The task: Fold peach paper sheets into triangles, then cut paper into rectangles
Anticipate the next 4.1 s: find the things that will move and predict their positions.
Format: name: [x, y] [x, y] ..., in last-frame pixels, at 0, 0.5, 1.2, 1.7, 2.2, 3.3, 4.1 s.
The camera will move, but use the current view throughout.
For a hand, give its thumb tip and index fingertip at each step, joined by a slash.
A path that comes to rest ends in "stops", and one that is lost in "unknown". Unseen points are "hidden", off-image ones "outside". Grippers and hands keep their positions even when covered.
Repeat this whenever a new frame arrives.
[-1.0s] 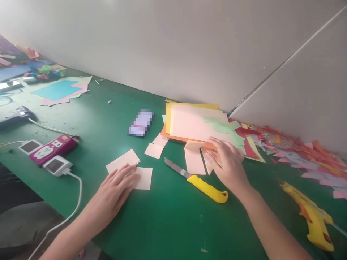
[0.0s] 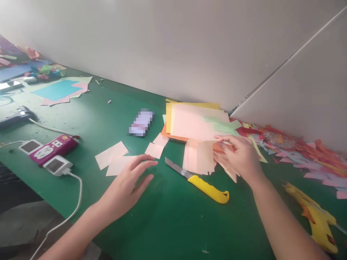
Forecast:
peach paper rectangle: [205, 156] [175, 174] [169, 183] [171, 188] [169, 192] [159, 181] [170, 192]
left hand: [151, 176]/[158, 164] [175, 162]/[179, 162] [173, 162]/[175, 173] [177, 168]/[175, 172] [173, 163]/[172, 171] [160, 160]/[156, 166] [168, 173]/[165, 172]
right hand: [221, 142]/[218, 143] [195, 159]/[191, 159] [182, 168]/[181, 167] [177, 172]/[180, 175] [178, 172]/[180, 177] [199, 171]/[203, 178] [186, 182]/[191, 191]

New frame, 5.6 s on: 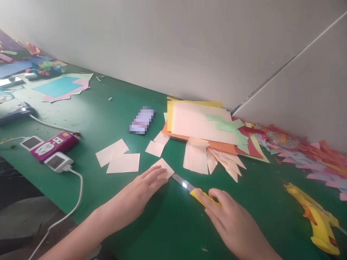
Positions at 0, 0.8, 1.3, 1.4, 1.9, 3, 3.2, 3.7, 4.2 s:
yellow utility knife: [197, 195] [196, 193] [190, 188] [189, 188] [190, 187] [194, 182] [184, 170] stops
peach paper rectangle: [159, 173] [158, 176] [159, 175] [158, 175] [157, 174] [159, 175] [157, 177] [148, 186] [152, 176]
small peach paper square: hidden hidden hidden hidden hidden hidden hidden [158, 172] [156, 154]
left hand: [137, 193]/[171, 179] [144, 190]/[170, 181] [147, 187]/[168, 184] [147, 187]/[168, 184] [146, 188]/[163, 185] [151, 187]/[160, 191] [153, 199]/[162, 196] [154, 200]/[148, 174] [145, 191]/[155, 182]
right hand: [209, 208]/[195, 189] [209, 205]/[196, 188] [200, 198]/[189, 182] [200, 197]/[189, 181] [201, 196]/[189, 181] [200, 197]/[192, 178] [181, 200]/[168, 185] [171, 194]/[162, 180] [179, 162]/[171, 150]

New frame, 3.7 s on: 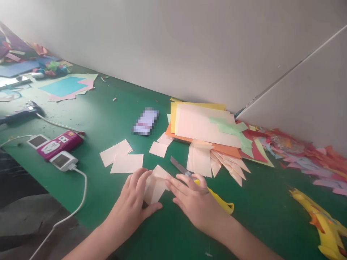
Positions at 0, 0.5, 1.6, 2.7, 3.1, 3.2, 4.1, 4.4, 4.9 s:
peach paper rectangle: [153, 188] [156, 177] [120, 154] stops
peach paper rectangle: [200, 158] [200, 158] [199, 157] [180, 194] [178, 195] [176, 195] [180, 204] stops
small peach paper square: [162, 174] [161, 156] [163, 148] [163, 142] stops
left hand: [158, 202]/[152, 175] [148, 193]/[159, 183] [156, 151]/[160, 151] [185, 176]/[185, 170] [186, 170]/[184, 174] [187, 171]/[182, 175] [187, 175]/[182, 179] [187, 177]/[181, 180] [187, 179]/[180, 182]
right hand: [175, 197]/[165, 182] [183, 164]/[175, 152] [212, 168]/[207, 165] [193, 175]/[192, 176] [191, 176]/[194, 181] [190, 177]/[192, 181] [190, 177]/[190, 186] [189, 176]/[188, 185] [189, 177]/[186, 184]

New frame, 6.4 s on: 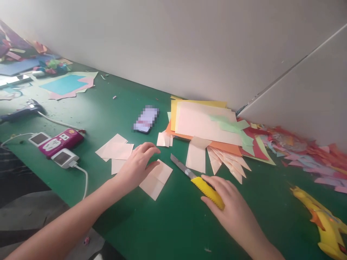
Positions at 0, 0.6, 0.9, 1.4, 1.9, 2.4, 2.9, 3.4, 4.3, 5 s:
yellow utility knife: [200, 183] [195, 203] [196, 193] [191, 183] [191, 180] [195, 180] [189, 177] [195, 172] [197, 175] [197, 175]
peach paper rectangle: [156, 180] [158, 179] [160, 177] [159, 177] [159, 177] [159, 177] [160, 177] [160, 176] [154, 184] [147, 184]
small peach paper square: hidden hidden hidden hidden hidden hidden hidden hidden [161, 169] [165, 140]
left hand: [159, 162]/[161, 157] [145, 180]/[158, 176] [152, 188]/[168, 180] [151, 187]/[166, 178] [151, 186]/[166, 178] [151, 185]/[166, 179] [151, 185]/[167, 179] [153, 185]/[169, 179] [151, 223]/[164, 203] [142, 198]/[154, 193]
right hand: [204, 193]/[202, 177] [208, 212]/[190, 195] [206, 203]/[191, 186] [199, 191]/[186, 177] [199, 187]/[187, 174] [204, 186]/[191, 174] [196, 184]/[184, 172] [202, 178]/[190, 167] [171, 194]/[159, 181] [196, 159]/[187, 147]

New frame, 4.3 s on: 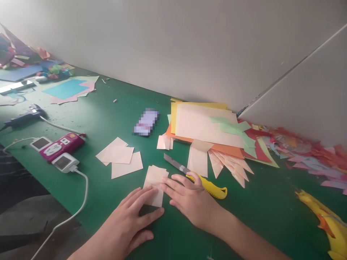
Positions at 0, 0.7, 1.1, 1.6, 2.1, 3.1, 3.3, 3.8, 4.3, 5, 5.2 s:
peach paper rectangle: [154, 189] [147, 190] [114, 157] [124, 154] stops
peach paper rectangle: [199, 157] [199, 157] [199, 157] [199, 158] [209, 148] [187, 195] [185, 197] [184, 199] [181, 203] [175, 200] [183, 189]
small peach paper square: [161, 174] [165, 144] stops
left hand: [152, 230]/[165, 209] [143, 203]/[154, 198] [113, 162]/[122, 159] [147, 170]/[162, 170] [185, 168]/[189, 161] [183, 164]/[191, 176] [187, 168]/[188, 177] [188, 177]/[185, 182] [187, 184]/[183, 188] [180, 182]/[180, 185] [170, 167]/[168, 169]
right hand: [171, 199]/[160, 186] [197, 163]/[188, 150] [205, 169]/[202, 157] [204, 168]/[201, 164] [211, 163]/[205, 165] [192, 174]/[197, 179] [190, 176]/[194, 181] [190, 177]/[192, 179] [193, 182]/[194, 184] [189, 182]/[192, 190] [197, 177]/[203, 186]

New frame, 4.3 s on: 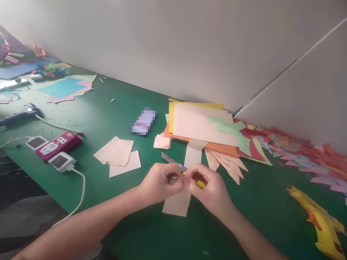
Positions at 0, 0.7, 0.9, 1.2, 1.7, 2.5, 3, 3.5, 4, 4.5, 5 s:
yellow utility knife: [198, 182] [198, 182] [198, 182] [196, 179] [194, 176] [198, 207] [200, 200] [197, 194] [191, 189] [190, 187] [187, 182]
peach paper rectangle: [177, 199] [171, 195] [180, 185] [173, 180] [156, 178] stops
left hand: [183, 181]/[179, 185] [177, 179]/[177, 182] [167, 165]/[166, 167] [170, 165]/[167, 159] [156, 169]/[157, 169] [155, 186]/[160, 175] [154, 184]/[159, 179] [155, 185]/[165, 176] [156, 186]/[166, 189] stops
right hand: [189, 179]/[190, 181] [185, 179]/[189, 186] [193, 174]/[198, 182] [190, 172]/[192, 180] [201, 187]/[195, 173] [214, 218]/[196, 200] [214, 212]/[199, 194] [209, 206]/[196, 188] [201, 200]/[190, 183] [199, 196]/[189, 180] [195, 191]/[185, 177]

